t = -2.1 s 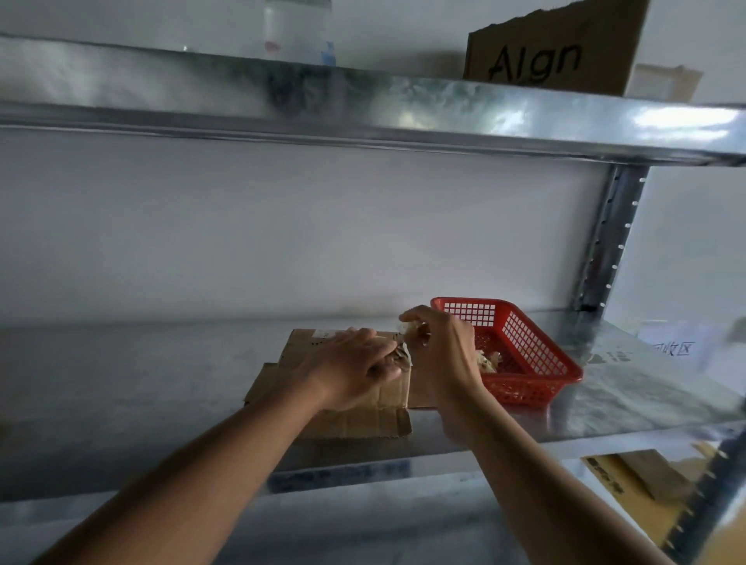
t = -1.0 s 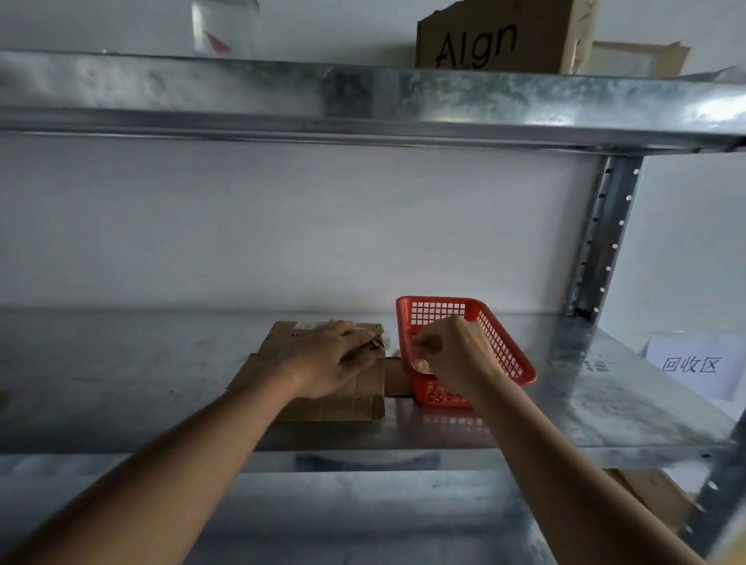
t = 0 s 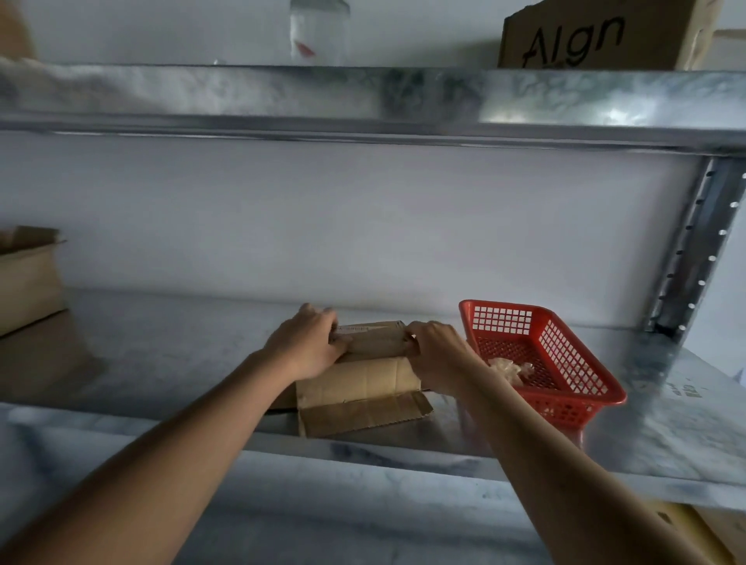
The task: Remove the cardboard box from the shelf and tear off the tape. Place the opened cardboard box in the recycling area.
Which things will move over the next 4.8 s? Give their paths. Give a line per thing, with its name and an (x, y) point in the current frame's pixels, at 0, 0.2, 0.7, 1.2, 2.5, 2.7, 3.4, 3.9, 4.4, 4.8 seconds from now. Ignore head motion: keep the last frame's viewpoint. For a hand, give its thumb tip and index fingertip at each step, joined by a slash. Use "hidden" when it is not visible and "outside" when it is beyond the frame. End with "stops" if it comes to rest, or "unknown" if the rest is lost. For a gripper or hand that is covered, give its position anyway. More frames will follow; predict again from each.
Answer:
small flat brown cardboard box: (359, 376) (350, 375) (349, 355) (350, 339) (341, 326) (349, 326) (339, 324) (350, 334) (401, 374) (447, 451)
left hand: (350, 336)/(337, 330) (314, 327)/(299, 326) (306, 317)/(305, 321) (304, 324)/(302, 302) (263, 302)/(277, 303) (265, 311)/(292, 302) (305, 355)/(287, 287) (318, 315)/(280, 288) (371, 351)/(340, 303) (405, 426)/(383, 369)
right hand: (412, 343)/(408, 342) (405, 346)/(401, 345) (415, 318)/(408, 341) (404, 338)/(397, 318) (369, 349)/(408, 289) (367, 342)/(411, 289) (432, 308)/(411, 292) (405, 322)/(437, 309) (438, 394)/(489, 353) (489, 484)/(583, 430)

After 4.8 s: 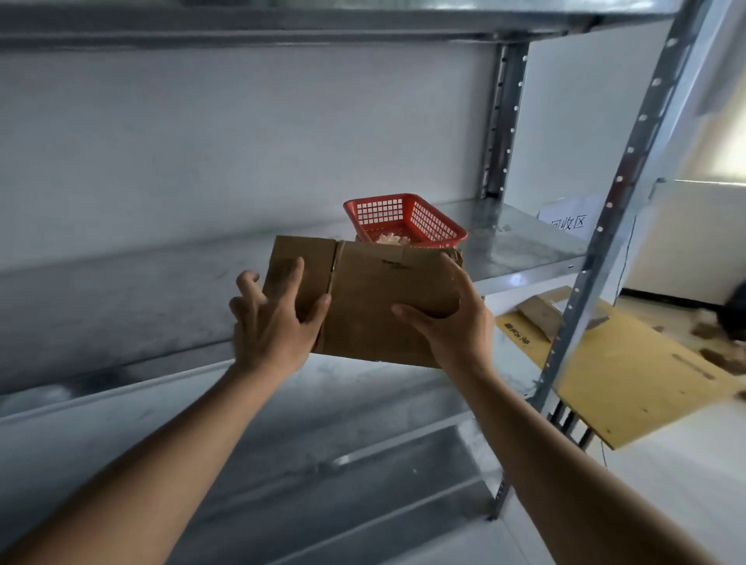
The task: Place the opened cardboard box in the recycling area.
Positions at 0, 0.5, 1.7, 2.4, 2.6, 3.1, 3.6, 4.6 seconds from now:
small flat brown cardboard box: (361, 301) (517, 408) (741, 377) (635, 314) (614, 308) (573, 306) (565, 318) (565, 319)
left hand: (327, 296)/(296, 262) (477, 400)/(468, 350) (715, 343)/(703, 321) (609, 296)/(593, 287) (590, 296)/(574, 289) (563, 307)/(550, 298) (564, 323)/(554, 312) (559, 324)/(558, 309)
right hand: (393, 304)/(444, 254) (566, 427)/(633, 370) outside (660, 306)/(663, 290) (637, 297)/(632, 283) (590, 297)/(587, 284) (581, 312)/(578, 300) (577, 320)/(564, 308)

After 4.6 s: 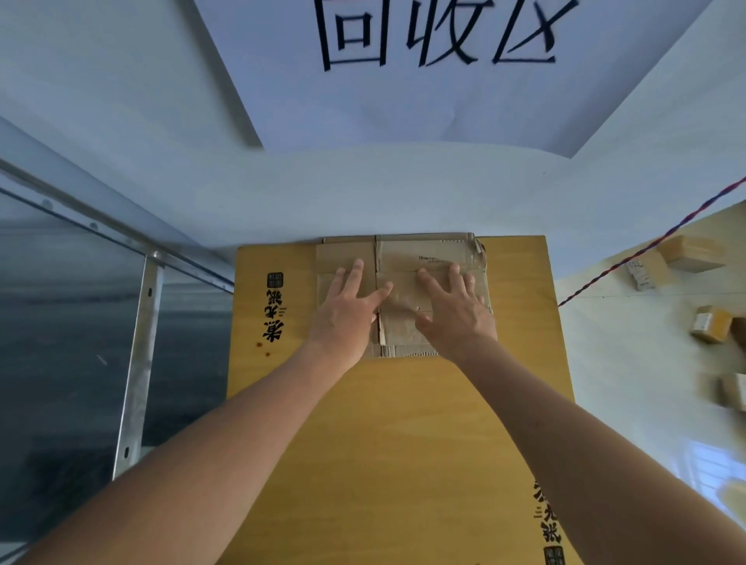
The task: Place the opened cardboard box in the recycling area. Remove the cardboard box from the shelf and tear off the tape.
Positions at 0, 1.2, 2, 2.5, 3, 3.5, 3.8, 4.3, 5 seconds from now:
small flat brown cardboard box: (402, 296) (384, 295) (384, 295) hidden hidden hidden hidden hidden hidden
left hand: (365, 312)/(392, 274) outside/(311, 539) unknown
right hand: (417, 312)/(423, 268) outside unknown

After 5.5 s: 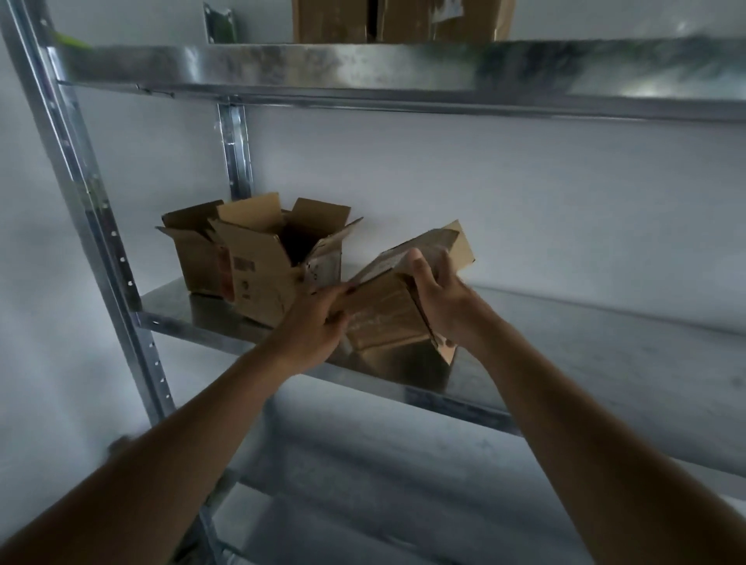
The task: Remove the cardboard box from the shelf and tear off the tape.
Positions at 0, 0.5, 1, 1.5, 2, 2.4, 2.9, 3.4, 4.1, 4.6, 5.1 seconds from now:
long taped brown cardboard box: (402, 297) (427, 297) (500, 303) (577, 354) (595, 356) (600, 354) (610, 353) (609, 352) (605, 350) (614, 353) (615, 353)
left hand: (351, 307)/(363, 295) (386, 269)/(381, 272) (550, 263)/(534, 246) (702, 361)/(661, 313) (676, 340)/(668, 328) (684, 326)/(688, 332) (714, 327)/(708, 327) (722, 325)/(699, 326) (696, 333)/(700, 330) outside/(698, 328) outside/(707, 329)
right hand: (405, 251)/(419, 247) (450, 276)/(472, 271) (580, 308)/(575, 308) (699, 354)/(683, 385) (743, 368)/(717, 339) (726, 375)/(732, 358) outside outside outside outside outside

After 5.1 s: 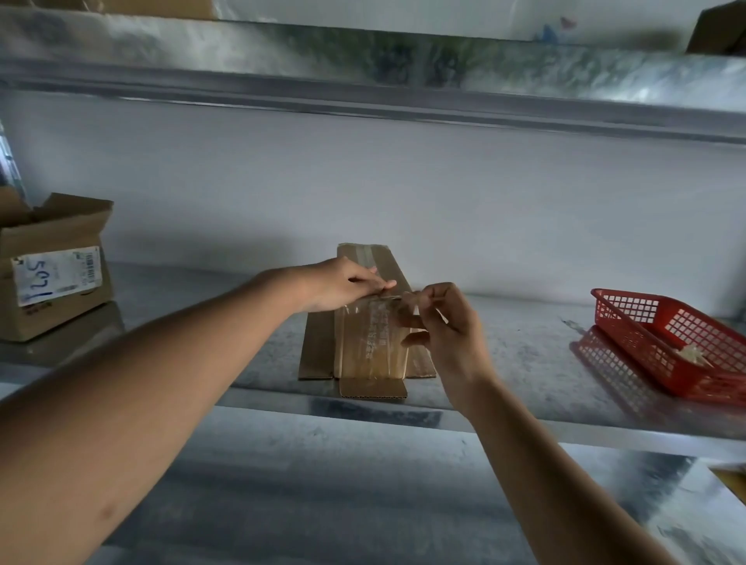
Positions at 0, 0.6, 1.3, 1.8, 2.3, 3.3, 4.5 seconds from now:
long taped brown cardboard box: (369, 320) (381, 324) (380, 325) (375, 325) (377, 324) (381, 323) (400, 323)
scrap of clear tape: hidden hidden hidden hidden (394, 287) (411, 290) (460, 289)
left hand: (398, 287)/(394, 286) (411, 289)/(415, 297) (416, 287)/(415, 294) (388, 294)/(399, 300) (388, 284)/(396, 270) (408, 281)/(401, 266) (438, 307)/(441, 283)
right hand: (423, 302)/(419, 307) (425, 286)/(429, 271) (408, 308)/(401, 306) (394, 291)/(387, 294) (407, 284)/(402, 288) (424, 290)/(409, 289) (469, 279)/(480, 260)

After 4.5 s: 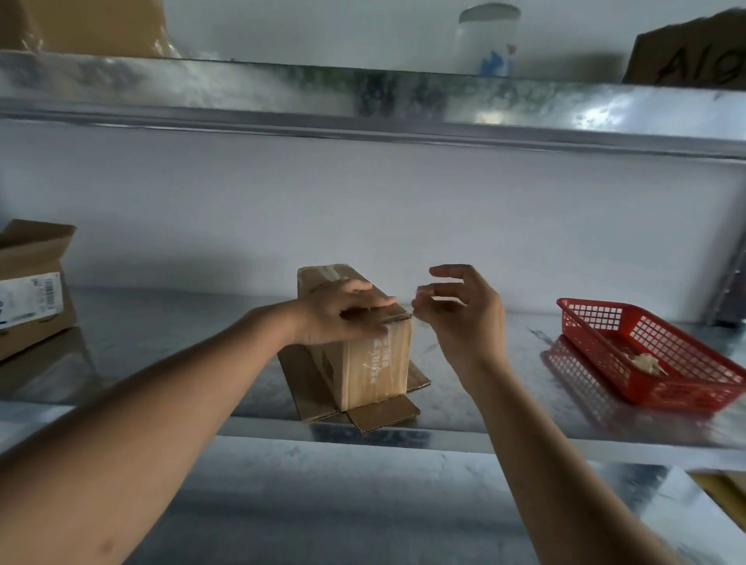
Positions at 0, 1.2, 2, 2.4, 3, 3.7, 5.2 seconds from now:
long taped brown cardboard box: (356, 343) (522, 344) (559, 340) (564, 339) (567, 339) (564, 340) (539, 347)
scrap of clear tape: (413, 308) (575, 296) (642, 314) (646, 365) (640, 358) hidden hidden
left hand: (390, 326)/(399, 300) (559, 332)/(555, 309) (598, 326)/(585, 301) (603, 324)/(592, 301) (604, 326)/(603, 304) (592, 330)/(603, 302) (570, 306)/(576, 301)
right hand: (422, 297)/(430, 278) (566, 306)/(575, 285) (647, 310)/(652, 303) (634, 352)/(642, 343) (638, 343)/(642, 339) (627, 319)/(611, 299) (610, 335)/(603, 335)

